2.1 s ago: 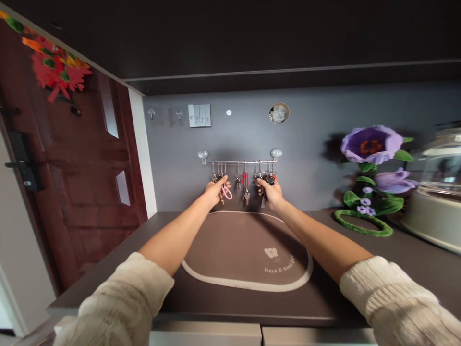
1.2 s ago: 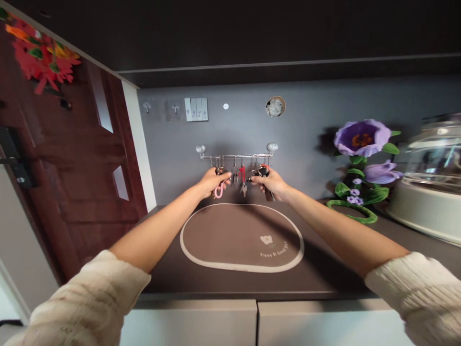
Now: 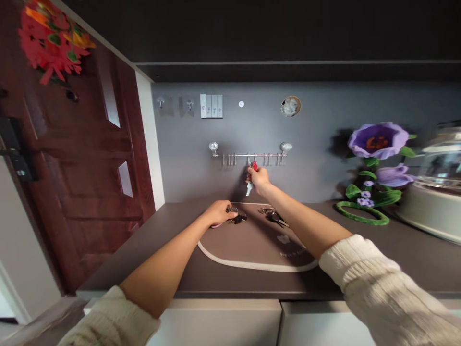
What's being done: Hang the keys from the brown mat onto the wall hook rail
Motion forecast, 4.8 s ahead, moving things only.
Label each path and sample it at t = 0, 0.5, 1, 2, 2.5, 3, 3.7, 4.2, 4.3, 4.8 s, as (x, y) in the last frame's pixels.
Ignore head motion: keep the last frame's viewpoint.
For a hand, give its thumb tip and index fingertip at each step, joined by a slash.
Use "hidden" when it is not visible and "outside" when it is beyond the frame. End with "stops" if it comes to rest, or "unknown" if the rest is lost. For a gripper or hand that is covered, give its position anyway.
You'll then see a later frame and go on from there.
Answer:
keys with brown strap: hidden hidden hidden (227, 225) hidden hidden hidden (239, 214) (239, 214) (239, 210)
keys with red strap: (252, 176) (259, 179) (272, 233) stops
left hand: (237, 214)/(232, 210) (237, 216)/(234, 211) (236, 212)/(232, 207) (239, 177)/(234, 186) (220, 187)/(218, 211) (226, 187)/(225, 208) (234, 203)/(233, 205) (235, 205)/(236, 206) (236, 204)/(236, 205) (237, 199)/(236, 198)
right hand: (249, 169)/(250, 170) (254, 153)/(257, 156) (253, 205)/(259, 209) (264, 183)/(262, 195) (274, 187)/(279, 211) (258, 185)/(259, 203) (244, 221)/(242, 219) (243, 212)/(245, 212) (243, 209)/(245, 209) (246, 202)/(247, 202)

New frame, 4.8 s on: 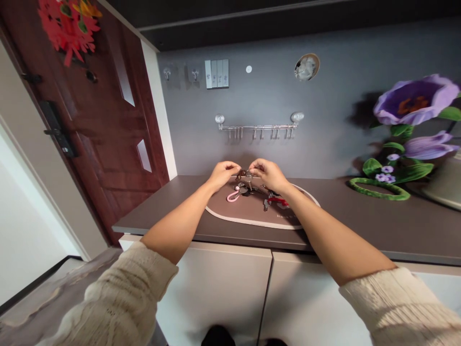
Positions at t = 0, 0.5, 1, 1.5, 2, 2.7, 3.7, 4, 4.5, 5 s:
keys with brown strap: (243, 179) (240, 184) (238, 191) (250, 184) (249, 179) (233, 147) (232, 153) stops
left hand: (241, 168)/(241, 169) (241, 165)/(239, 171) (247, 173)/(244, 176) (242, 166)/(242, 166) (239, 160)/(240, 162) (215, 155)/(220, 157) (217, 157)/(222, 159) (226, 160)/(228, 162) (245, 184)/(245, 185) (246, 188)/(246, 191)
right hand: (250, 171)/(251, 172) (251, 168)/(250, 169) (247, 169)/(247, 168) (248, 165)/(246, 165) (243, 162)/(245, 166) (230, 136)/(231, 139) (235, 145)/(235, 145) (242, 148)/(242, 147) (255, 177)/(254, 176) (253, 183)/(250, 181)

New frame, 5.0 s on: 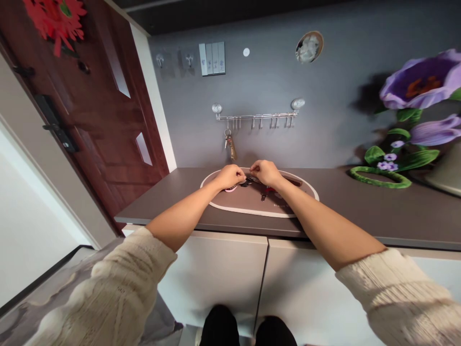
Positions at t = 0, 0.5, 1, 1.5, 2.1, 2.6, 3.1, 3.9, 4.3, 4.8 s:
keys with pink loop: (230, 188) (230, 185) (230, 179) (235, 170) (243, 172) (246, 171) (246, 162) (236, 140) (232, 142) (231, 141)
left hand: (245, 178)/(245, 181) (240, 173)/(241, 176) (240, 162)/(240, 164) (236, 157)/(236, 159) (239, 153)/(240, 156) (240, 152)/(239, 155) (238, 149)/(238, 150) (222, 147)/(224, 148) stops
right hand: (252, 173)/(249, 172) (251, 173)/(249, 171) (250, 173)/(248, 172) (246, 161)/(245, 162) (246, 157)/(244, 159) (246, 156)/(246, 157) (246, 151)/(247, 154) (239, 129)/(238, 128) stops

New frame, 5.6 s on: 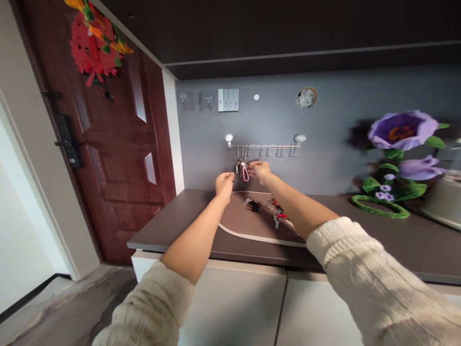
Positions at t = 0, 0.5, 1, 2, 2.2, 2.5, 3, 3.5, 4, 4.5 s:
small black-headed keys: hidden (249, 202) (250, 204) (254, 198) (255, 196) (256, 194) (256, 187) (257, 170) (248, 159) (246, 160)
left hand: (233, 174)/(234, 175) (244, 180)/(244, 182) (249, 194)/(249, 194) (250, 187)/(253, 185) (253, 187)/(254, 188) (254, 186)/(254, 187) (254, 182)/(254, 183) (247, 175)/(249, 177) (241, 174)/(243, 177) (237, 173)/(239, 176)
right hand: (250, 166)/(250, 165) (257, 184)/(256, 184) (256, 204)/(256, 204) (257, 190)/(258, 191) (258, 188)/(258, 189) (258, 185)/(258, 187) (257, 182)/(258, 185) (256, 165)/(258, 168) (252, 158)/(249, 155) (249, 158)/(248, 156)

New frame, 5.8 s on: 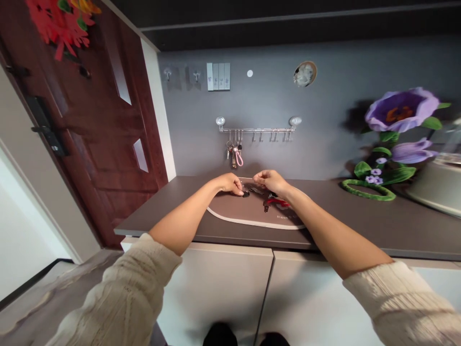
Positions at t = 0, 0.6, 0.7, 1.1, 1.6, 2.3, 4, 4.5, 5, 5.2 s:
keys with round black head: (245, 193) (245, 190) (245, 188) (247, 182) (247, 176) (249, 172) (245, 143) (244, 145) stops
left hand: (243, 196)/(242, 191) (241, 191)/(240, 191) (241, 187)/(239, 188) (242, 174)/(241, 176) (243, 170)/(243, 171) (246, 176)/(245, 172) (235, 167)/(237, 169) (234, 167)/(237, 170) stops
right hand: (253, 178)/(255, 179) (252, 183)/(253, 185) (252, 183)/(253, 185) (250, 179)/(249, 178) (250, 175)/(249, 175) (256, 168)/(256, 170) (247, 138)/(245, 140) (247, 142)/(244, 142) unknown

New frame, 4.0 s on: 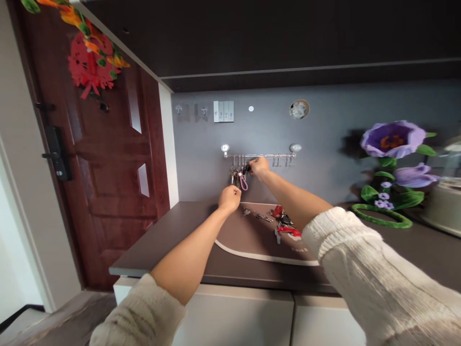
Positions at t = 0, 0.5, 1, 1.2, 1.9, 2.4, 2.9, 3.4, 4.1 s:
small silver keys: (247, 212) (247, 212) (247, 212) (247, 212) (245, 213) (246, 213) (246, 212) (247, 212) (253, 193)
left hand: (239, 192)/(242, 195) (239, 193)/(241, 195) (239, 194)/(240, 196) (240, 195)/(240, 197) (246, 211)/(243, 211) (246, 216)/(241, 220) (246, 216)/(240, 219) (244, 216)/(240, 219) (249, 205)/(248, 206)

